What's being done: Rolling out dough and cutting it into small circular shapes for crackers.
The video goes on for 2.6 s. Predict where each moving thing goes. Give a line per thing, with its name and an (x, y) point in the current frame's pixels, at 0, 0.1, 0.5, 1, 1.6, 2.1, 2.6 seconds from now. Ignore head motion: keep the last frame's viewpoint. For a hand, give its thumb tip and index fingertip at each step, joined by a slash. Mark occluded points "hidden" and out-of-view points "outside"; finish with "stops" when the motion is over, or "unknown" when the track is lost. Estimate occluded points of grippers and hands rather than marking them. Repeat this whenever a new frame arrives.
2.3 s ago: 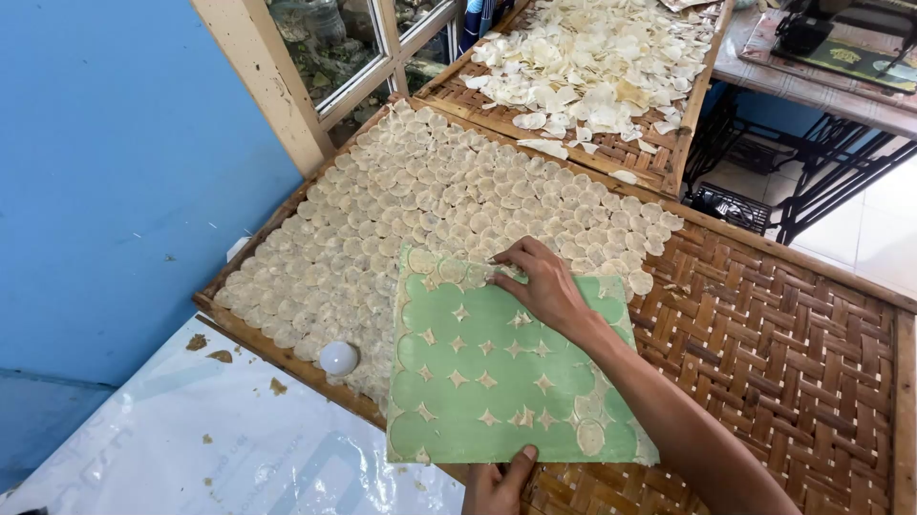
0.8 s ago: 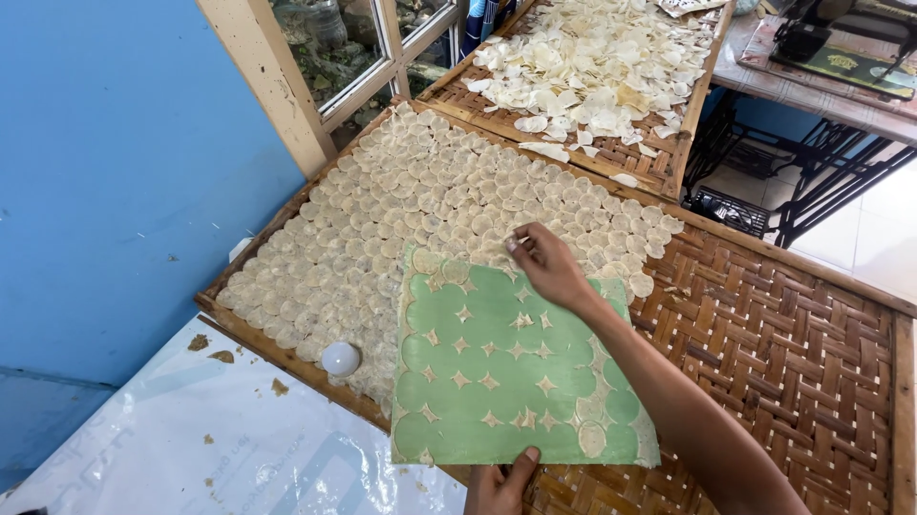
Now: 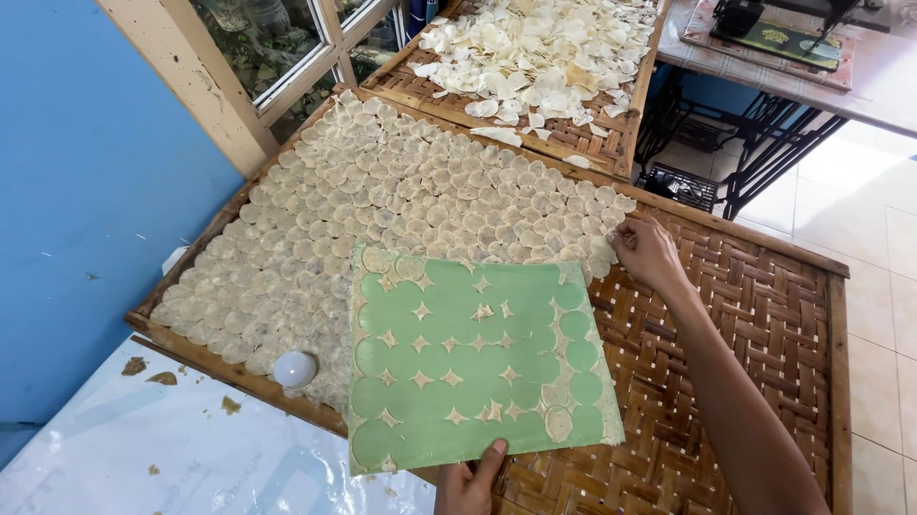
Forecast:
right hand: (612, 240)/(620, 241) (613, 238)/(619, 237) (614, 239)/(625, 230) (611, 239)/(621, 209) (417, 289)/(414, 277) (422, 288)/(418, 274) (421, 286)/(417, 268)

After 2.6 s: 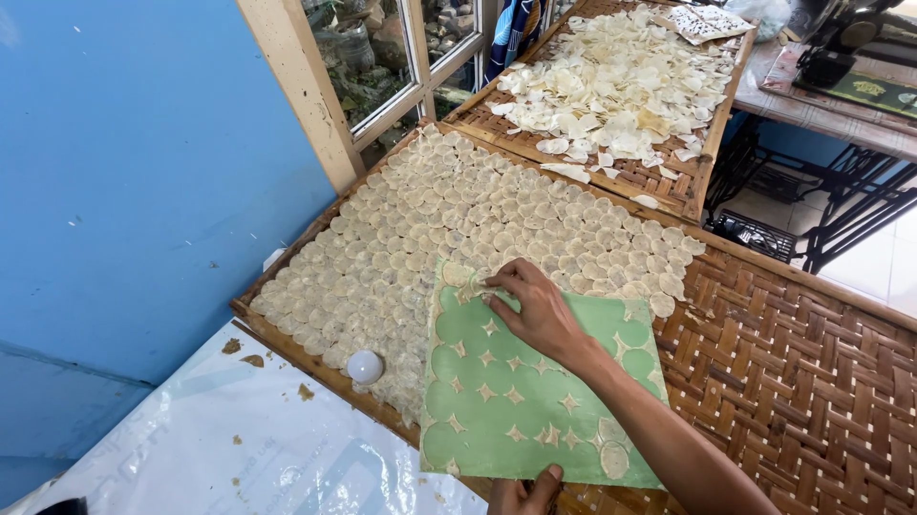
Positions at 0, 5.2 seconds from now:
thin dough circle: (456, 273) (700, 255)
right hand: (491, 301)/(488, 285) (697, 260)/(700, 257)

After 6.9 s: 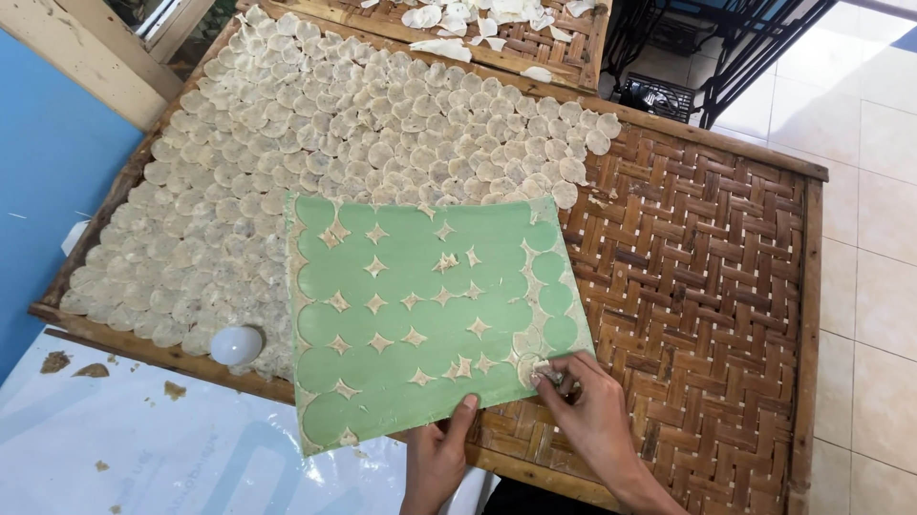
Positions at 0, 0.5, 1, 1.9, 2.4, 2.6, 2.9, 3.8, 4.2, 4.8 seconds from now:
green plastic mat: (431, 315) (431, 316) (439, 315) (443, 311) (443, 311) (447, 310) (445, 309) (442, 309) (444, 306) (434, 354)
thin dough circle: (534, 370) (536, 358) (588, 178) (600, 147) (600, 148) (596, 149) (596, 149) (596, 149) (596, 149) hidden
left hand: (471, 404)/(476, 403) (469, 409)/(473, 406) (471, 411)/(467, 395) (473, 404)/(468, 384) (475, 403)/(472, 384) (476, 401)/(474, 385) (476, 401)/(475, 386) (472, 404)/(471, 386) (474, 399)/(471, 387) (419, 450)/(442, 441)
right hand: (538, 387)/(544, 372) (553, 375)/(551, 357) (594, 181)/(599, 174) (607, 150)/(618, 142) (607, 149)/(612, 148) (614, 163)/(616, 145) (617, 165)/(615, 151) (647, 136)/(649, 135) (607, 167)/(611, 167) (507, 289)/(525, 307)

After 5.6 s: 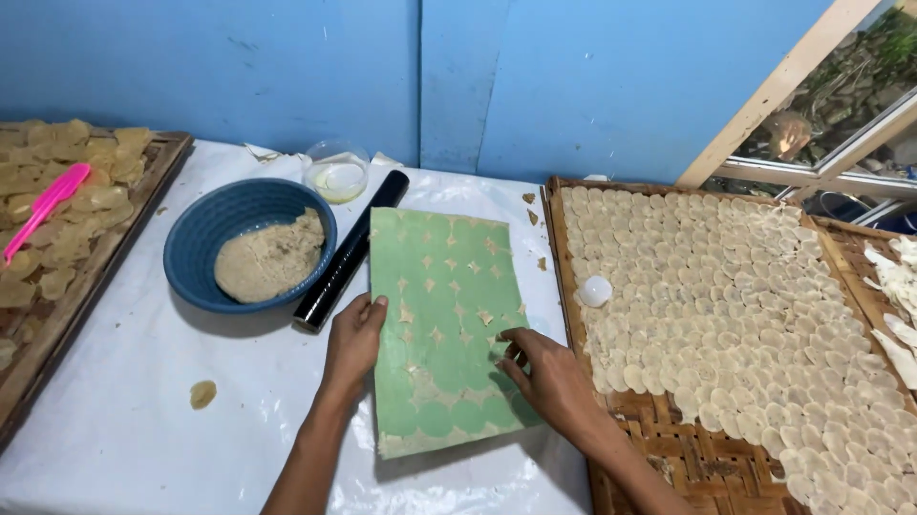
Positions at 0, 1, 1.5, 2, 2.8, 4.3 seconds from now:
green plastic mat: (450, 326) (487, 316) (486, 306) (493, 305) (502, 302) (490, 303)
small white round cutter: (595, 292) (636, 302) (577, 406) (583, 398) (513, 412) (544, 393)
clump of dough scraps: hidden (478, 377) (478, 377) (478, 377) (472, 377) (511, 363)
left hand: (383, 307)/(386, 299) (413, 433)/(383, 391) (407, 421)/(388, 380) (412, 421)/(391, 378) (416, 423)/(408, 388) (412, 386)/(390, 361)
right hand: (505, 364)/(508, 344) (621, 306)/(646, 287) (566, 408)/(575, 376) (573, 399)/(589, 366) (492, 405)/(513, 371) (533, 388)/(552, 363)

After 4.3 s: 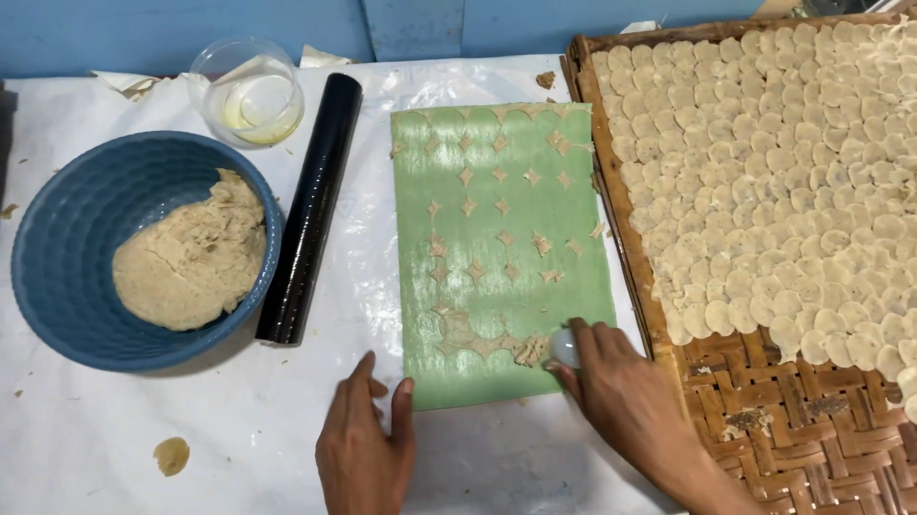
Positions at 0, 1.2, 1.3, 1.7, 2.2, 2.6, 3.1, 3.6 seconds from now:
small white round cutter: (566, 348) (432, 313) (437, 294) (549, 362) (521, 367) (523, 330) (530, 321) (564, 342)
clump of dough scraps: (527, 349) (400, 297) (397, 279) (427, 318) stops
left hand: (407, 390)/(373, 362) (416, 420)/(406, 396) (420, 424)/(410, 399) (414, 421)/(393, 384) (406, 422)/(380, 374) (408, 426)/(385, 381) unknown
right hand: (556, 358)/(575, 321) (412, 325)/(455, 313) (418, 307)/(457, 300) (532, 367)/(564, 348) (506, 372)/(531, 351) (504, 337)/(539, 322) (517, 330)/(536, 304) (546, 352)/(568, 334)

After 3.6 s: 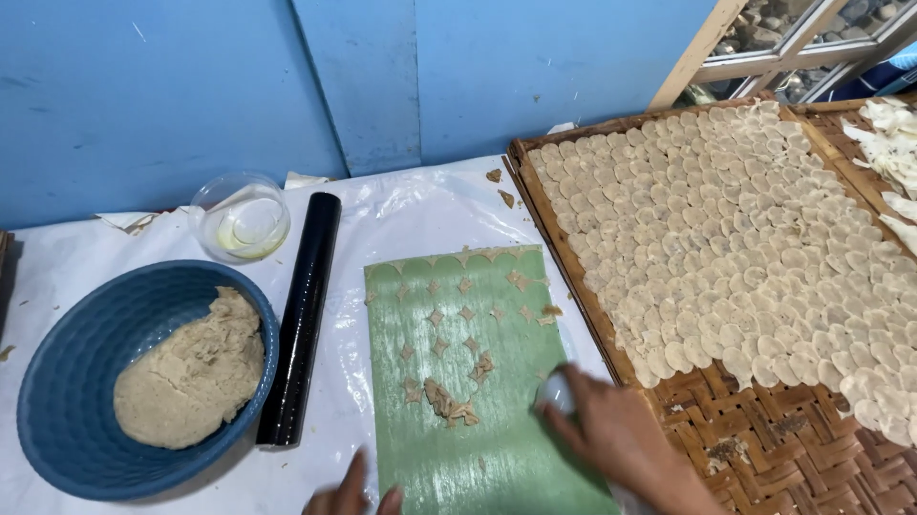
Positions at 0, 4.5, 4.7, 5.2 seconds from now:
small white round cutter: (555, 393) (436, 264) (416, 305) (403, 332)
right hand: (540, 404)/(557, 386) (431, 280)/(443, 258) (416, 319)/(420, 292) (407, 345)/(403, 323)

